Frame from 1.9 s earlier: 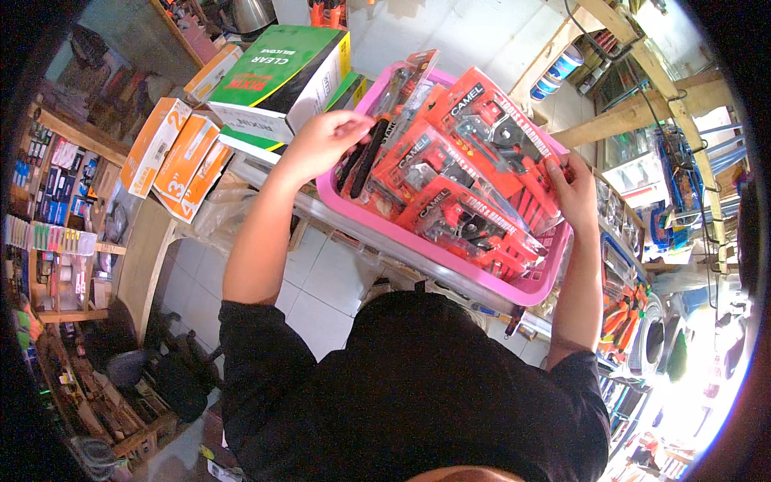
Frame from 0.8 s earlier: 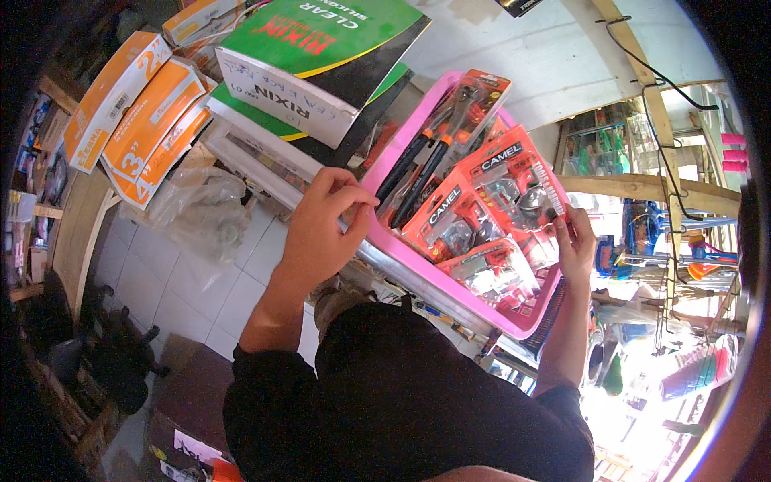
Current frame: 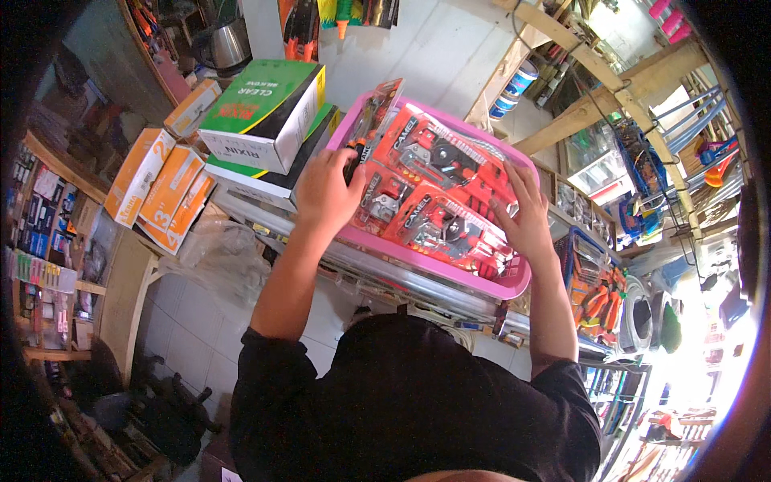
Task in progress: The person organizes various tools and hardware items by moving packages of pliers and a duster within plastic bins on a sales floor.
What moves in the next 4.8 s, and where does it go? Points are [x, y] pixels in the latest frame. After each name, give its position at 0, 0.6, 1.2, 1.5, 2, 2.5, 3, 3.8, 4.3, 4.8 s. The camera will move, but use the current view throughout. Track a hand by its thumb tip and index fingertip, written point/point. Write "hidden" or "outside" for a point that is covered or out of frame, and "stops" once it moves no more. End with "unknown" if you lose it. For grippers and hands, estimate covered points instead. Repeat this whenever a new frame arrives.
packaged black-handled Camel pincers: [369, 130] [360, 121] [341, 88] [278, 94] [312, 130] [541, 264] [541, 302] [554, 308] [545, 305] [529, 301]
pink feather duster: [502, 313] [502, 313] [502, 313] [502, 313] [522, 254] [533, 279] [562, 258] [592, 262] [561, 307] [545, 318]
left hand: [361, 169]/[354, 157] [353, 144]/[340, 145] [342, 136]/[337, 132] [301, 147]/[298, 129] [355, 215]/[341, 195] [532, 308]/[529, 293] [522, 339]/[523, 326] [533, 345]/[535, 341] [542, 317]/[545, 320] [531, 297]/[539, 308]
right hand: [495, 204]/[508, 165] [535, 246]/[543, 231] [541, 249]/[547, 238] [544, 245]/[549, 236] [504, 289]/[516, 287] [512, 324]/[512, 323] [542, 328]/[535, 311] [556, 332]/[551, 317] [537, 356]/[536, 355] [511, 361]/[509, 363]

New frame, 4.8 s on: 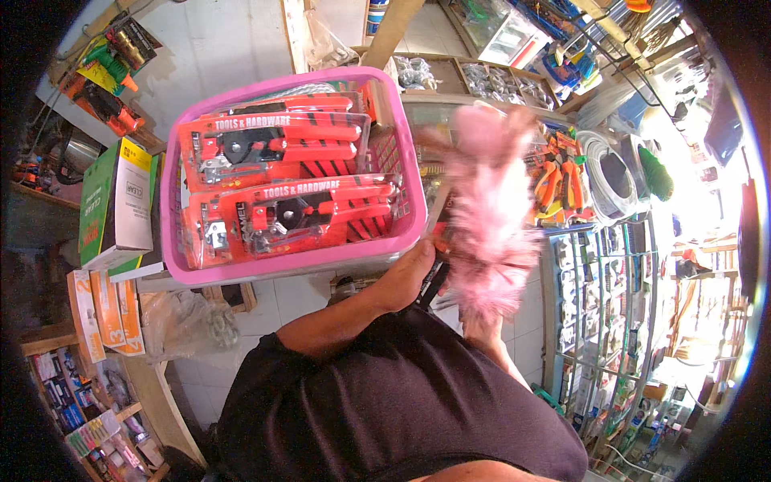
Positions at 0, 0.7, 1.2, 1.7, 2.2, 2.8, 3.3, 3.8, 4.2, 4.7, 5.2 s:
packaged black-handled Camel pincers: [438, 235] [340, 183] [331, 152] [297, 160] [309, 169] [307, 160] [323, 139] [316, 137] [313, 136] [329, 137] [352, 161]
pink feather duster: [488, 229] [433, 189] [397, 190] [352, 181] [344, 188] [382, 174] [390, 223] [381, 230] [379, 225] [398, 207] [429, 188]
left hand: [428, 236]/[459, 234] [313, 224]/[357, 221] [311, 185]/[356, 174] [289, 194]/[319, 185] [310, 194]/[338, 183] [311, 189]/[339, 171] [337, 178]/[372, 158] [324, 197]/[348, 163] [340, 200]/[368, 167] [359, 201]/[365, 173] [352, 179]/[389, 165]
right hand: [464, 298]/[464, 299] [412, 279]/[409, 277] [402, 278]/[400, 274] [393, 266]/[393, 264] [395, 273]/[398, 275] [418, 258]/[417, 251] [446, 266]/[436, 257] [440, 269]/[429, 267] [443, 277]/[427, 275] [447, 267]/[440, 267] [451, 257]/[441, 259]

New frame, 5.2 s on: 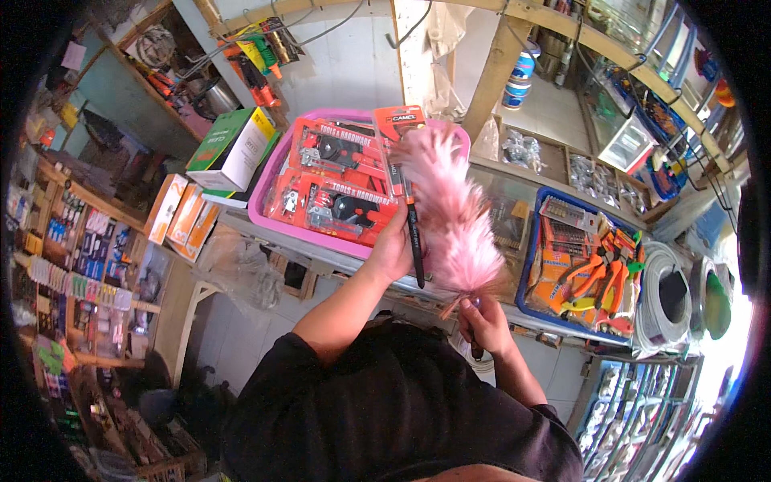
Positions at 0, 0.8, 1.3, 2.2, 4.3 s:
packaged black-handled Camel pincers: [404, 187] [396, 182] [400, 184] [404, 166] [399, 202]
pink feather duster: [454, 229] [461, 217] [459, 221] [426, 270] [435, 252]
left hand: [400, 200]/[431, 200] [388, 194]/[422, 199] [384, 202]/[411, 208] [387, 200]/[427, 207] [388, 204]/[418, 216]
right hand: [462, 304]/[456, 306] [440, 294]/[437, 307] [428, 293]/[423, 309] [397, 338]/[403, 337] [396, 324]/[390, 339]

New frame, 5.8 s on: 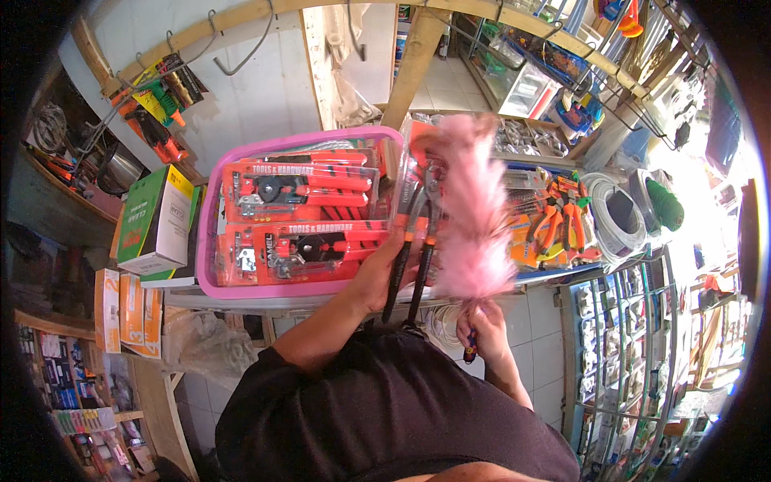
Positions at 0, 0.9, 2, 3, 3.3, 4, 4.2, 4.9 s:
packaged black-handled Camel pincers: [418, 214] [450, 211] [436, 212] [451, 185] [444, 173] [447, 184] [446, 160] [456, 192]
pink feather duster: [472, 229] [490, 210] [480, 217] [490, 250] [466, 261] [480, 235] [455, 234] [490, 199]
left hand: [397, 227]/[431, 228] [431, 217]/[454, 222] [429, 217]/[447, 219] [436, 172]/[465, 176] [423, 173]/[461, 177] [409, 171]/[459, 176] [413, 172]/[460, 182] [436, 171]/[474, 189]
right hand: [477, 301]/[466, 315] [497, 265]/[486, 288] [491, 278]/[483, 296] [491, 311]/[482, 322] [485, 316]/[476, 328] [473, 299]/[471, 313] [475, 292]/[471, 309] [494, 254]/[482, 269]

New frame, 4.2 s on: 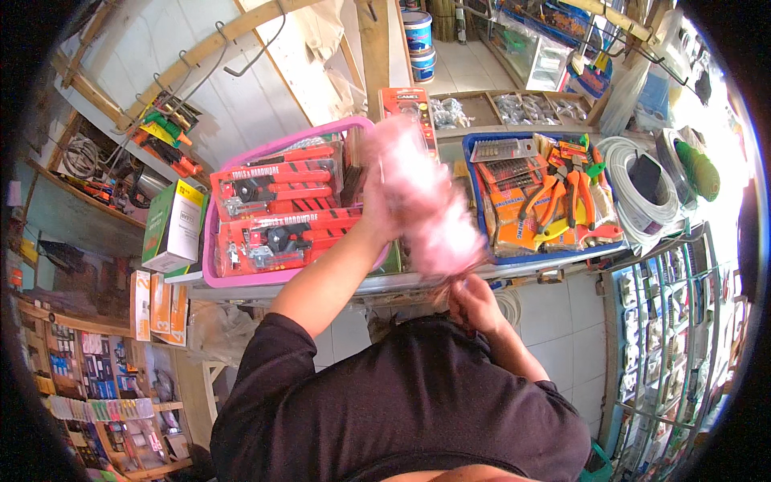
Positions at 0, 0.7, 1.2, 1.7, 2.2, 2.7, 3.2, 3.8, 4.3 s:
packaged black-handled Camel pincers: [407, 139] [421, 170] [438, 174] [432, 177] [444, 177] [367, 195] [309, 208] [300, 199] [340, 216]
pink feather duster: [429, 217] [462, 173] [491, 174] [486, 178] [501, 197] [427, 203] [355, 201] [363, 198] [399, 221]
left hand: [373, 157]/[428, 160] [393, 151]/[443, 165] [412, 160]/[445, 175] [407, 161]/[444, 174] [414, 161]/[455, 175] [338, 193]/[375, 211] [284, 206]/[330, 205] [272, 209]/[314, 206] [315, 212]/[364, 219]
right hand: [455, 280]/[454, 298] [472, 235]/[462, 253] [491, 219]/[478, 238] [493, 232]/[484, 251] [496, 264]/[481, 278] [431, 292]/[421, 309] [374, 292]/[375, 309] [358, 294]/[357, 305] [393, 321]/[384, 334]

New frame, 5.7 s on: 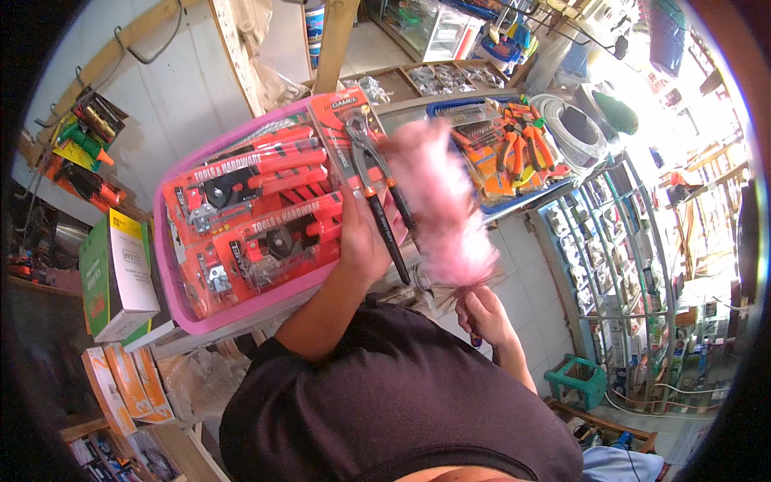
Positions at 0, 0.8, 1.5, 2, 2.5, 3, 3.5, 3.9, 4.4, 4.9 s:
packaged black-handled Camel pincers: [365, 175] [364, 182] [381, 152] [386, 140] [378, 187] [385, 181] [391, 176] [380, 143] [373, 184] [374, 183]
pink feather duster: [445, 219] [461, 251] [407, 242] [402, 221] [426, 183] [449, 187] [459, 188] [418, 225] [436, 226] [450, 242]
left hand: [336, 189]/[385, 170] [318, 194]/[380, 170] [349, 188]/[403, 181] [347, 195]/[395, 185] [354, 189]/[403, 185] [355, 187]/[411, 178] [355, 187]/[403, 181] [351, 190]/[404, 179] [343, 186]/[395, 175] [346, 191]/[391, 176]
right hand: [464, 298]/[460, 312] [473, 326]/[466, 337] [450, 305]/[446, 318] [444, 291]/[439, 301] [455, 266]/[446, 279] [452, 273]/[446, 293] [455, 274]/[451, 293] [456, 297]/[451, 308] [455, 304]/[451, 317] [456, 322]/[447, 336]

